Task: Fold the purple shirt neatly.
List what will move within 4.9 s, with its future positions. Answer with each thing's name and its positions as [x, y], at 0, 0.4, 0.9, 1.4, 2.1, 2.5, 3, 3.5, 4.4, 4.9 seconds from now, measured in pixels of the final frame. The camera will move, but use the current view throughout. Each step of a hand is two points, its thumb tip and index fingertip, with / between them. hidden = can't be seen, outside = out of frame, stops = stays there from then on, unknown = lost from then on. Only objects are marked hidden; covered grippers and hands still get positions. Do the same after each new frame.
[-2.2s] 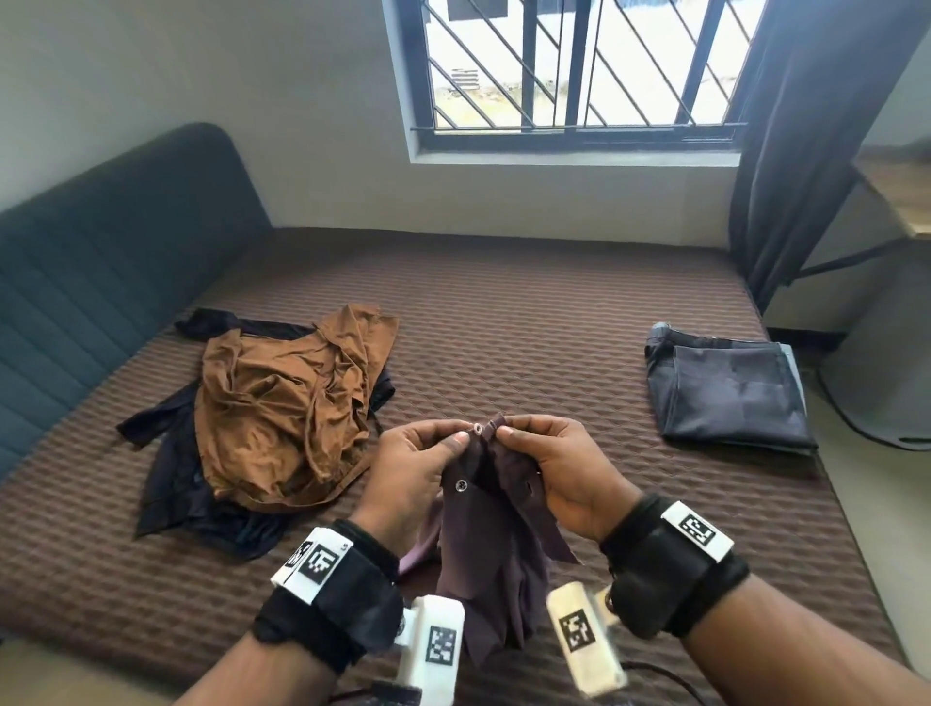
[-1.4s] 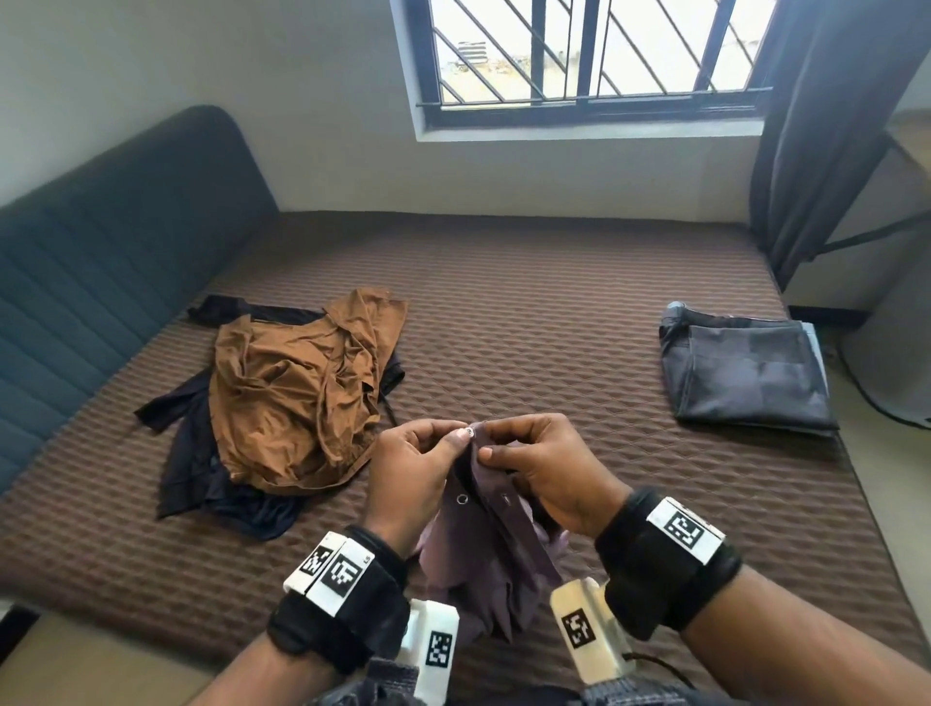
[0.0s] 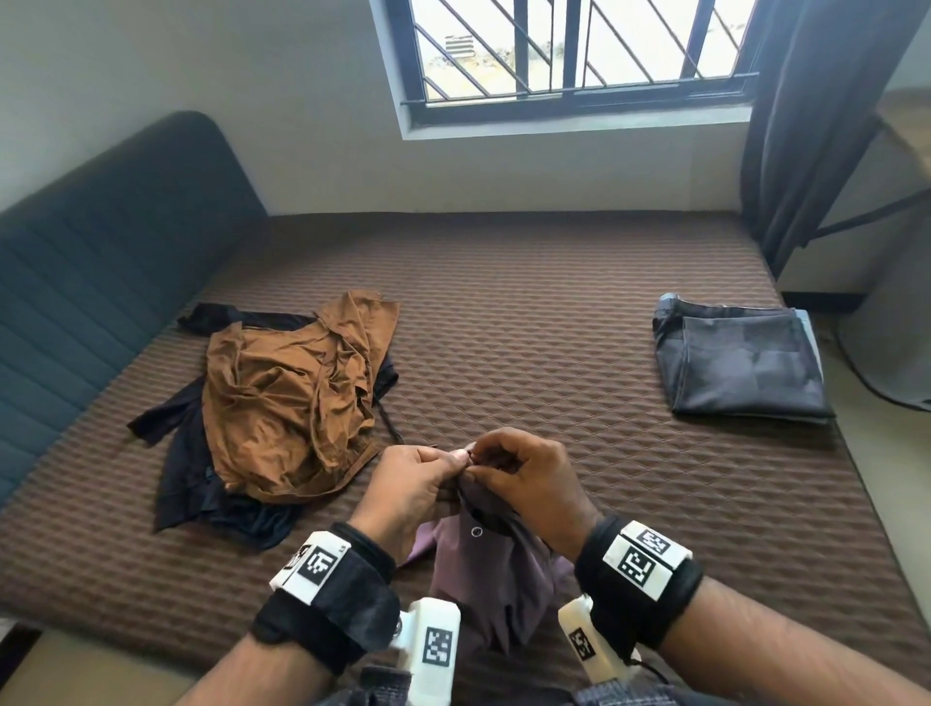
purple button-up shirt: [490, 571] [488, 572] [493, 550] [494, 537] [489, 542] [487, 537] [481, 548] [488, 560] [465, 541] [364, 557]
left hand: [466, 456]/[474, 473] [460, 450]/[464, 470] [448, 430]/[471, 439] [405, 466]/[414, 466] [466, 442]/[471, 430] [462, 434]/[460, 436] [460, 453]/[462, 457] [473, 462]/[476, 476] [443, 467]/[421, 472] [151, 498]/[136, 510]
right hand: [469, 472]/[470, 454] [468, 472]/[464, 456] [469, 452]/[469, 447] [541, 454]/[547, 455] [482, 424]/[473, 423] [489, 435]/[469, 428] [477, 454]/[465, 446] [468, 477]/[483, 472] [533, 547]/[526, 500] [473, 486]/[489, 463]

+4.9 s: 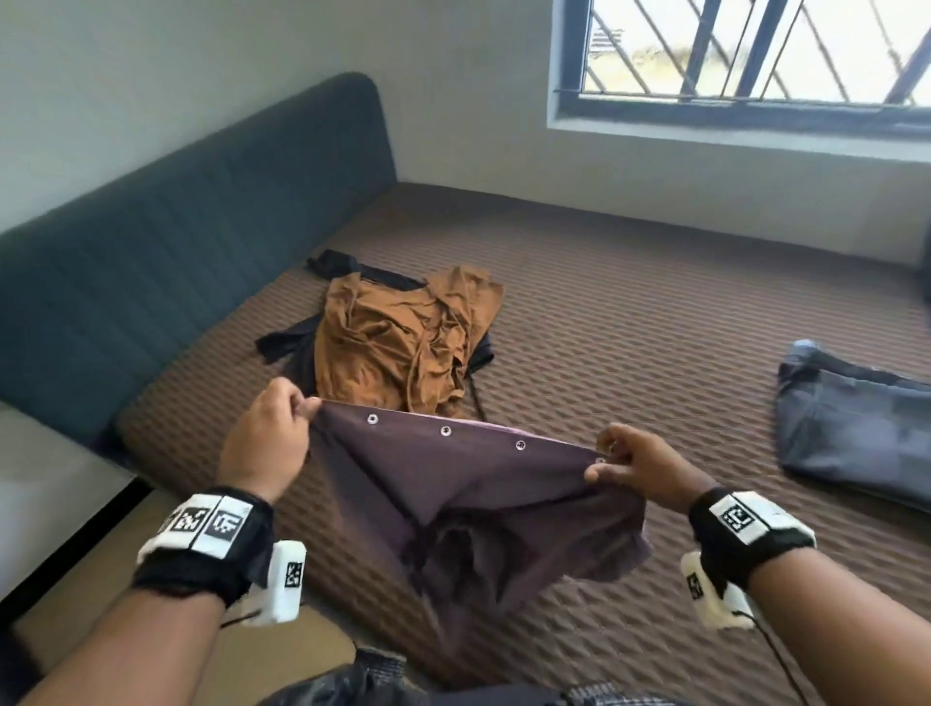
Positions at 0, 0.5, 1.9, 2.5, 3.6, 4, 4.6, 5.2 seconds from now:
purple button-up shirt: [473, 509] [471, 424] [528, 564] [647, 621] [650, 575] [581, 566] [542, 535] [532, 583]
left hand: [312, 403]/[300, 409] [277, 307]/[286, 324] [352, 499]/[349, 506] [427, 642]/[416, 630] [597, 417]/[599, 437] [538, 389]/[533, 375] [535, 372]/[528, 380] [518, 396]/[518, 400]
right hand: [582, 477]/[602, 460] [657, 424]/[662, 391] [774, 497]/[774, 464] [872, 510]/[860, 501] [706, 571]/[672, 530] [627, 458]/[600, 457] [654, 466]/[636, 463] [610, 520]/[612, 467]

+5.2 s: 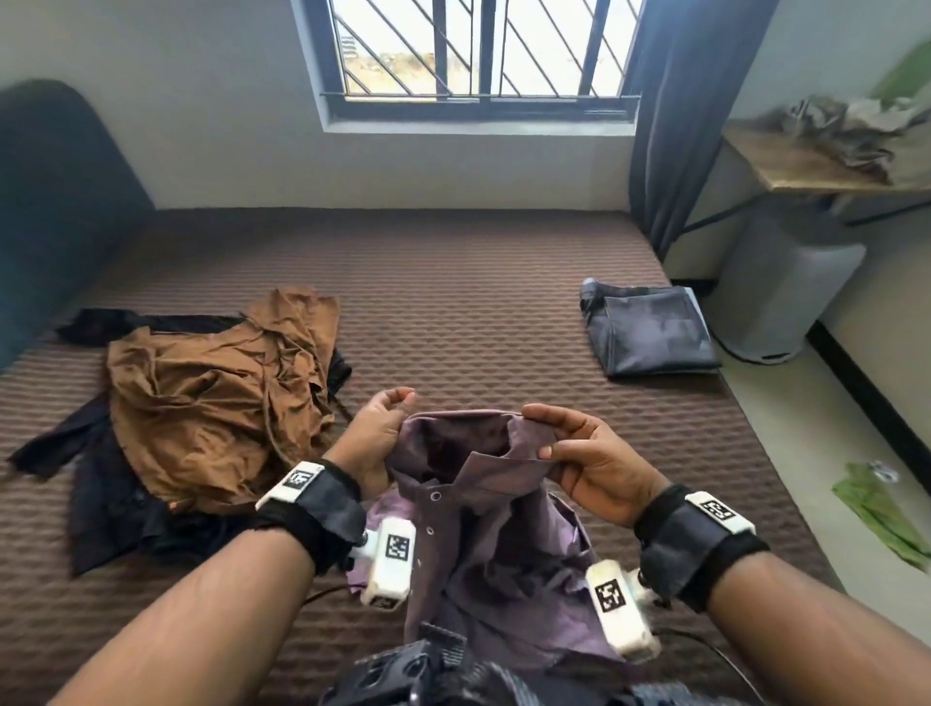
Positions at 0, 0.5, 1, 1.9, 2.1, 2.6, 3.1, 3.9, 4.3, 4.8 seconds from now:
purple button-up shirt: [495, 546] [494, 542] [491, 559] [485, 547] [491, 533] [545, 505] [592, 503] [501, 441] [493, 399] [483, 448]
left hand: [415, 388]/[416, 392] [451, 424]/[429, 439] [465, 438]/[462, 415] [442, 367]/[457, 356] [425, 344]/[439, 335] [545, 372]/[517, 406] [515, 412]/[491, 399] [388, 433]/[369, 427] [404, 387]/[398, 351] [416, 385]/[434, 352]
right hand: [539, 458]/[525, 414] [557, 443]/[561, 417] [521, 423]/[527, 413] [481, 459]/[483, 452] [511, 461]/[501, 442] [527, 418]/[526, 393] [543, 416]/[507, 379] [531, 283]/[541, 286] [569, 268]/[575, 285] [492, 364]/[481, 380]

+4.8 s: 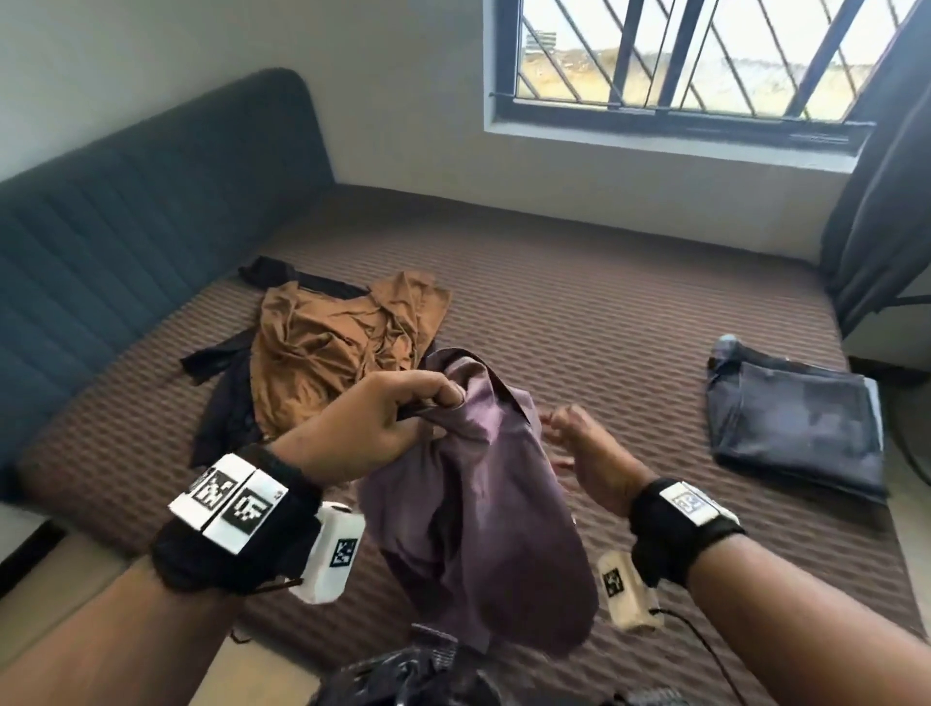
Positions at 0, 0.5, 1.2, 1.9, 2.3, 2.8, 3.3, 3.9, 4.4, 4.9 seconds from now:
purple button-up shirt: [480, 517] [428, 525] [488, 528] [520, 493] [526, 477] [476, 467] [260, 405] [108, 446] [218, 288] [568, 388]
left hand: [437, 425]/[461, 400] [362, 464]/[396, 439] [482, 409]/[488, 405] [458, 410]/[430, 391] [489, 467]/[484, 448] [369, 359]/[386, 349] [35, 62]/[58, 82] outside outside [337, 426]/[355, 390]
right hand: [538, 420]/[533, 428] [477, 423]/[454, 414] [515, 436]/[515, 389] [553, 380]/[553, 381] [588, 355]/[599, 365] [568, 343]/[583, 349] [410, 428]/[407, 381] [301, 451]/[299, 452] unknown

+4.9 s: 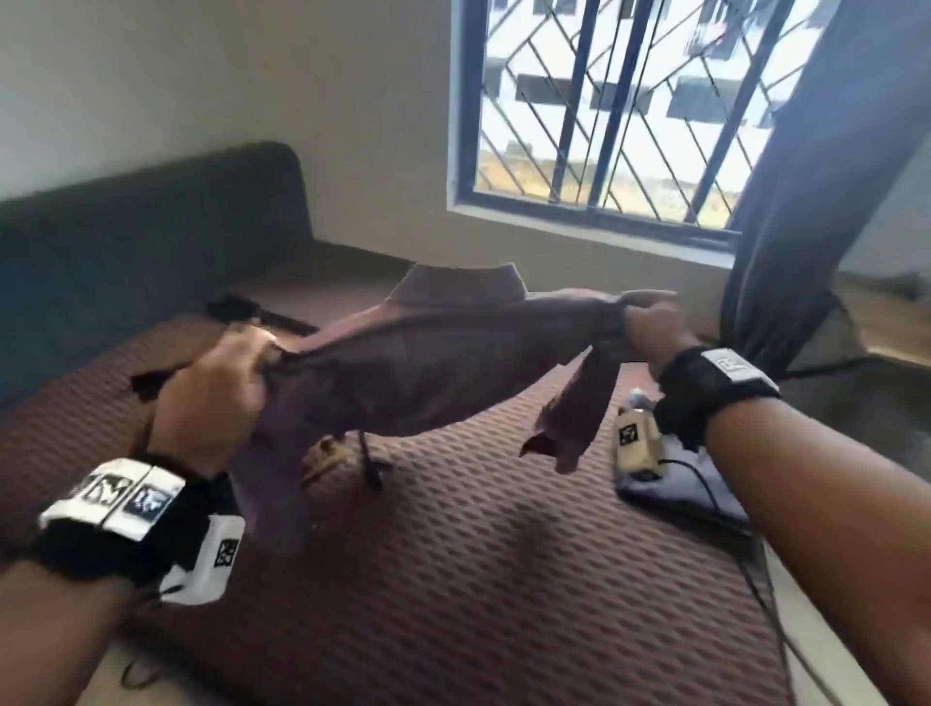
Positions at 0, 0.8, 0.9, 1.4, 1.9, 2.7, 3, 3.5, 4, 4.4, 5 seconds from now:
purple button-up shirt: [429, 364] outside outside [582, 627] [440, 548] [467, 569] [463, 589] [468, 601] [466, 601] [487, 616] [505, 643]
left hand: [250, 364]/[269, 345] [797, 646]/[797, 641] [796, 648]/[794, 640] [430, 637]/[433, 633] [324, 570]/[325, 571] [323, 599]/[325, 609] [319, 591]/[329, 589] [297, 607]/[285, 581] [380, 684]/[391, 665] [382, 676]/[382, 668] outside/[446, 687]
right hand: [629, 301]/[618, 288] outside outside [569, 418]/[559, 409] [445, 421]/[447, 427] outside outside outside outside outside outside

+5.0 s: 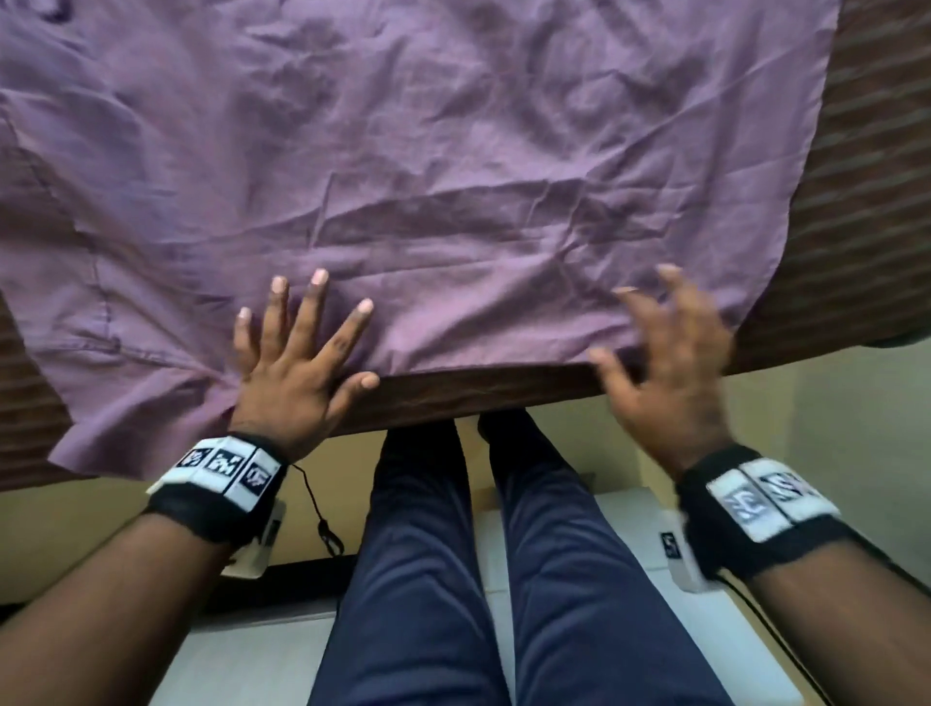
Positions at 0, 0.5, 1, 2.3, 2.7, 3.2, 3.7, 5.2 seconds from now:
purple button-up shirt: [422, 175] [415, 199] [422, 218] [399, 126] [402, 109] [374, 82] [395, 80] [395, 80]
left hand: [373, 372]/[361, 304] [432, 429]/[441, 354] [370, 383]/[364, 314] outside outside outside [491, 49]/outside [153, 295]/[95, 232]
right hand: [591, 352]/[622, 289] [507, 392]/[506, 319] [675, 350]/[718, 342] [583, 5]/outside outside outside [590, 63]/outside [442, 256]/[522, 185]

